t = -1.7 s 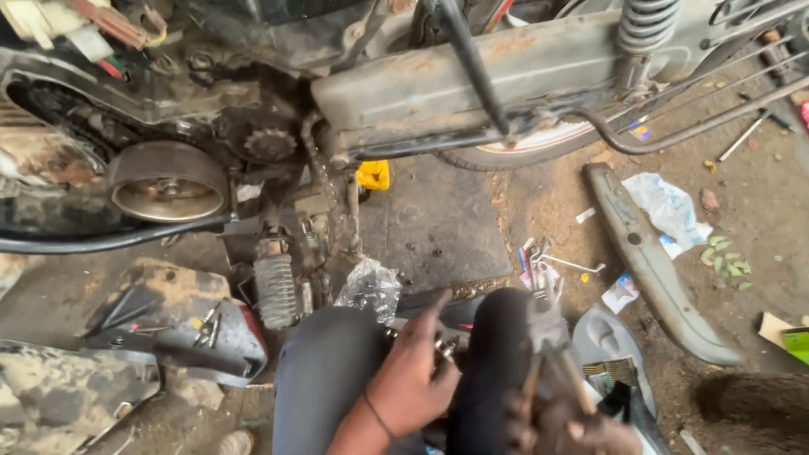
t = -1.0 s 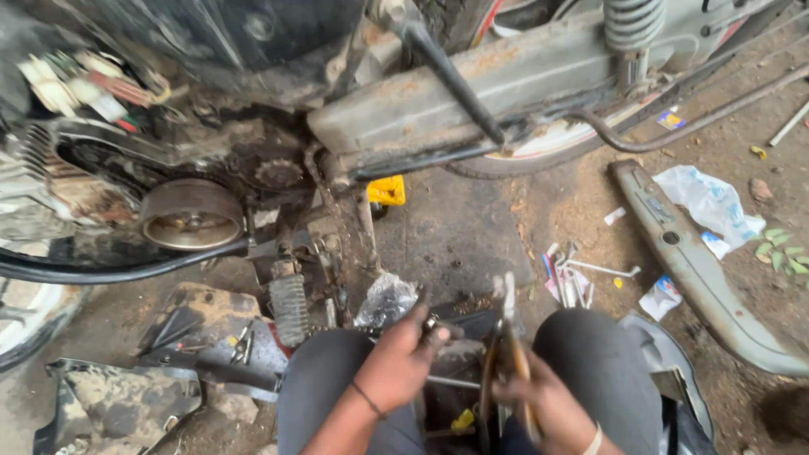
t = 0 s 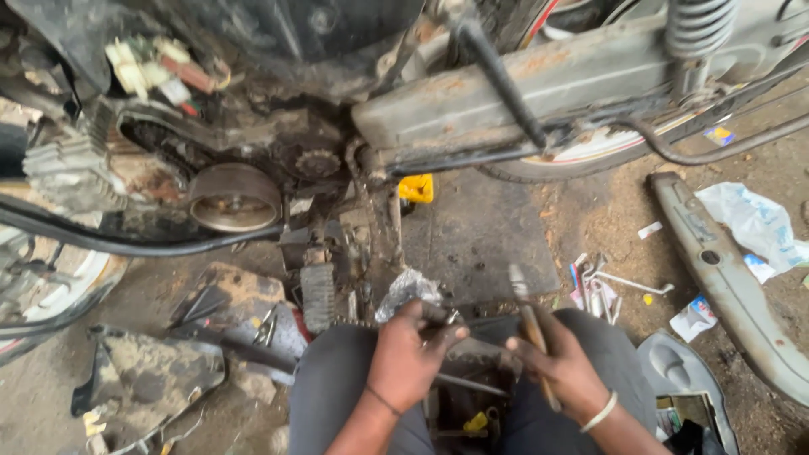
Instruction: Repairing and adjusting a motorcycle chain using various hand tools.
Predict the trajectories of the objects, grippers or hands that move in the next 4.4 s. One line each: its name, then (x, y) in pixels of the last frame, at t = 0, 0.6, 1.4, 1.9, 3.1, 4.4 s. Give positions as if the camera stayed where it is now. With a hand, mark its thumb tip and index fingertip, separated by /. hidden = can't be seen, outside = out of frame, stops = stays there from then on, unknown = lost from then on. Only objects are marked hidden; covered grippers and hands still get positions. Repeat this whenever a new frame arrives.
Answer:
orange-handled pliers: (530, 318) (507, 325) (489, 340) (495, 359) (543, 405) (508, 311)
motorcycle drive chain: (373, 324) (377, 322) (356, 274) (373, 268) (408, 264) (381, 286)
left hand: (464, 335)/(447, 321) (456, 335)/(446, 313) (461, 341)/(448, 334) (503, 381)/(456, 337) (542, 432)/(499, 363) (469, 353)/(463, 293)
right hand: (513, 353)/(520, 320) (502, 387)/(498, 355) (495, 394)/(482, 369) (518, 445)/(511, 431) outside (487, 399)/(473, 374)

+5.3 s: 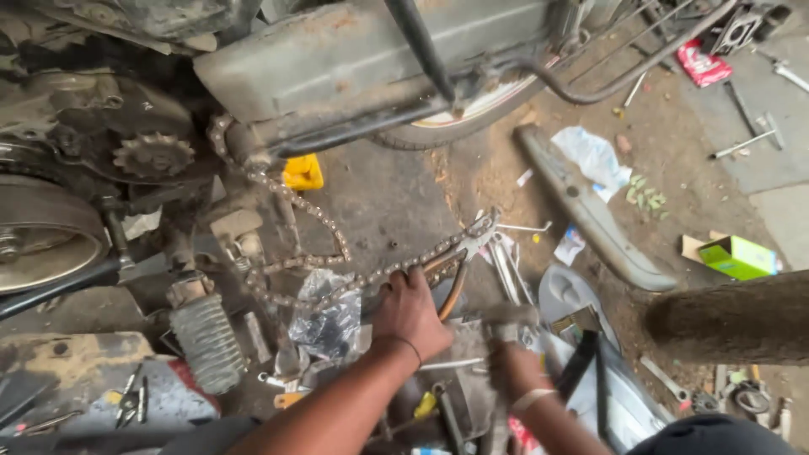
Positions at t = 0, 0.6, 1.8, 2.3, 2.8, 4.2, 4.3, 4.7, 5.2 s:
orange-handled pliers: (458, 255) (439, 323) (456, 266) (429, 293) (445, 285) (566, 435) (539, 405) (514, 310) (609, 294)
motorcycle drive chain: (316, 300) (316, 324) (346, 307) (328, 307) (348, 308) (333, 292) stops
metal-handled hammer: (506, 324) (524, 306) hidden (513, 308) (482, 309) (483, 310) (493, 311) stops
left hand: (442, 319)/(413, 275) (429, 361)/(412, 315) (427, 330)/(407, 279) (401, 332)/(392, 288) (435, 328)/(410, 280) (490, 447)/(469, 421) (493, 433)/(467, 403) (444, 329)/(427, 328) (400, 288)/(386, 296)
right hand: (499, 357)/(499, 356) (523, 321)/(530, 319) unknown

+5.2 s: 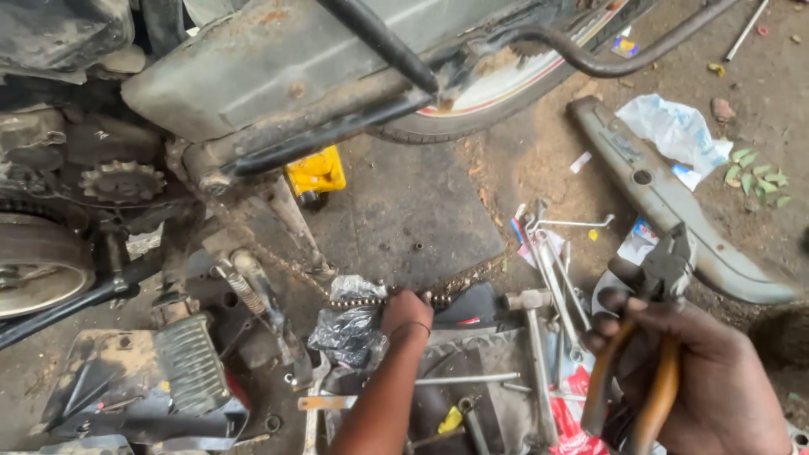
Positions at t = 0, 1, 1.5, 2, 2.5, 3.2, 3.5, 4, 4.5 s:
orange-handled pliers: (651, 322) (553, 358) (529, 317) (490, 352) (466, 300) (451, 303) (454, 299) (449, 288) (451, 289)
motorcycle drive chain: (354, 302) (331, 338) (352, 330) (348, 324) (344, 327) (353, 314) (346, 323) (337, 321) (340, 311)
left hand: (427, 293)/(414, 301) (420, 238)/(416, 246) (437, 255)/(440, 258) (417, 261)/(421, 274) (419, 284)/(422, 296) (451, 260)/(448, 267) (453, 278)/(447, 286) (425, 275)/(421, 288) (424, 252)/(422, 264)
right hand: (641, 308)/(622, 295) (530, 368)/(519, 350) (508, 354)/(520, 314) (495, 385)/(505, 346) (465, 328)/(478, 302) (460, 287)/(461, 261) (455, 294)/(451, 281) (445, 286)/(445, 273) (448, 274)/(461, 261)

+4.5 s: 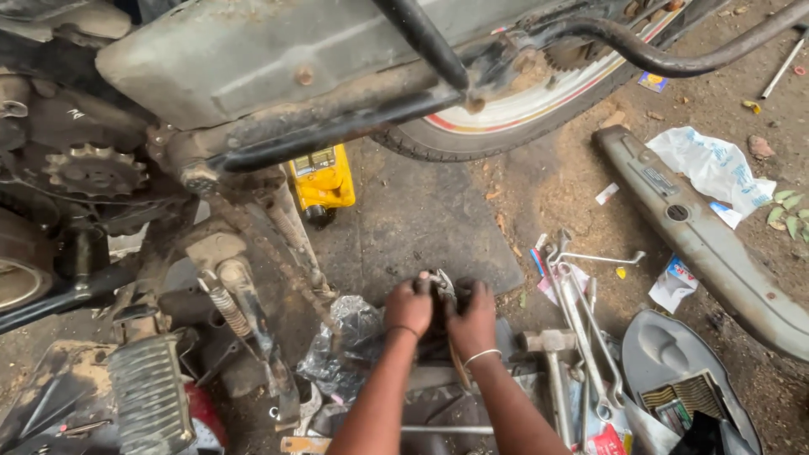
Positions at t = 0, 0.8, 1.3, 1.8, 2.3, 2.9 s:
orange-handled pliers: (450, 313) (438, 323) (434, 319) (437, 340) stops
motorcycle drive chain: (331, 329) (328, 339) (327, 334) (344, 331) (367, 328) (354, 325)
left hand: (425, 273)/(422, 286) (377, 281)/(385, 300) (377, 282)/(380, 300) (407, 281)/(412, 302) (426, 274)/(435, 297) (435, 284)/(434, 301)
right hand: (448, 298)/(463, 285) (430, 322)/(472, 298) (420, 318)/(466, 297) (435, 278)/(435, 257) (459, 307)/(449, 286) (457, 307)/(453, 283)

